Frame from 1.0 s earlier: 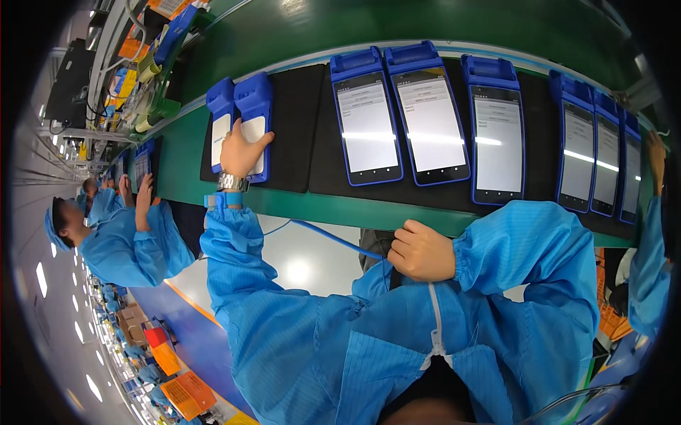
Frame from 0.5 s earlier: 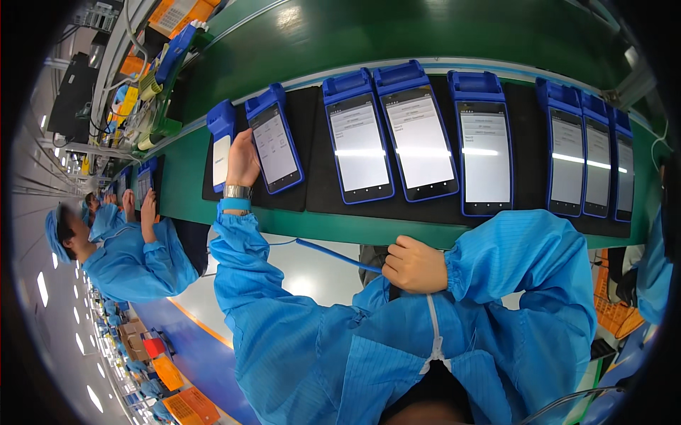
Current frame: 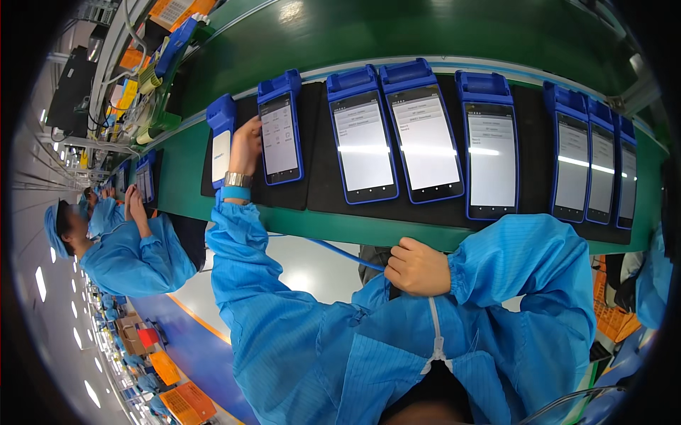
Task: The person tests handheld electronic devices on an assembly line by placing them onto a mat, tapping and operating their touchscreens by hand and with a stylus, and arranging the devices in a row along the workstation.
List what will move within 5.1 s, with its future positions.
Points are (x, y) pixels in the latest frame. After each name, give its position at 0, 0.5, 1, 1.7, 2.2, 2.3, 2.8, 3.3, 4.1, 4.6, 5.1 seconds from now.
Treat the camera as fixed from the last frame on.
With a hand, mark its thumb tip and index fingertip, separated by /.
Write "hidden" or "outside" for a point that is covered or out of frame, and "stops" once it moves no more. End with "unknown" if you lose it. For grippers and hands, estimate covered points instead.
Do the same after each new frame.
blue handheld terminal: (280, 129) (286, 113) stops
blue handheld terminal: (221, 140) (222, 141) (242, 143) (245, 142) (250, 127) stops
left hand: (258, 123)/(266, 115) (235, 145)/(211, 135) (226, 138)/(238, 134) (221, 123)/(241, 122) (402, 111)/(411, 82) (472, 210)/(493, 148) (437, 95)/(490, 51) (185, 111)/(230, 63) (249, 289)/(259, 247) (305, 260)/(316, 206) (399, 357)/(372, 313)
right hand: (395, 275)/(398, 269) (397, 275)/(401, 271) (394, 276)/(396, 270) (395, 276)/(396, 268) (401, 267)/(405, 258) (393, 269)/(394, 260) (395, 281)/(392, 270) (390, 273)/(394, 268) (390, 272)/(391, 265) (397, 270)/(397, 261) (405, 265)/(405, 255)

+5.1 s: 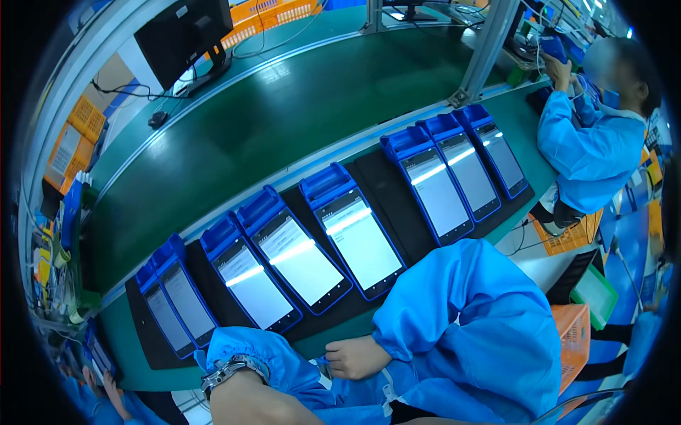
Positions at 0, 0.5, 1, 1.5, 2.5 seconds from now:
left hand: outside outside outside/(229, 408) (142, 321)/(146, 315) (149, 314)/(139, 328)
right hand: (346, 376)/(341, 369) (342, 373)/(339, 367) (351, 368)/(347, 361) (360, 373)/(357, 367) (405, 379)/(399, 372)

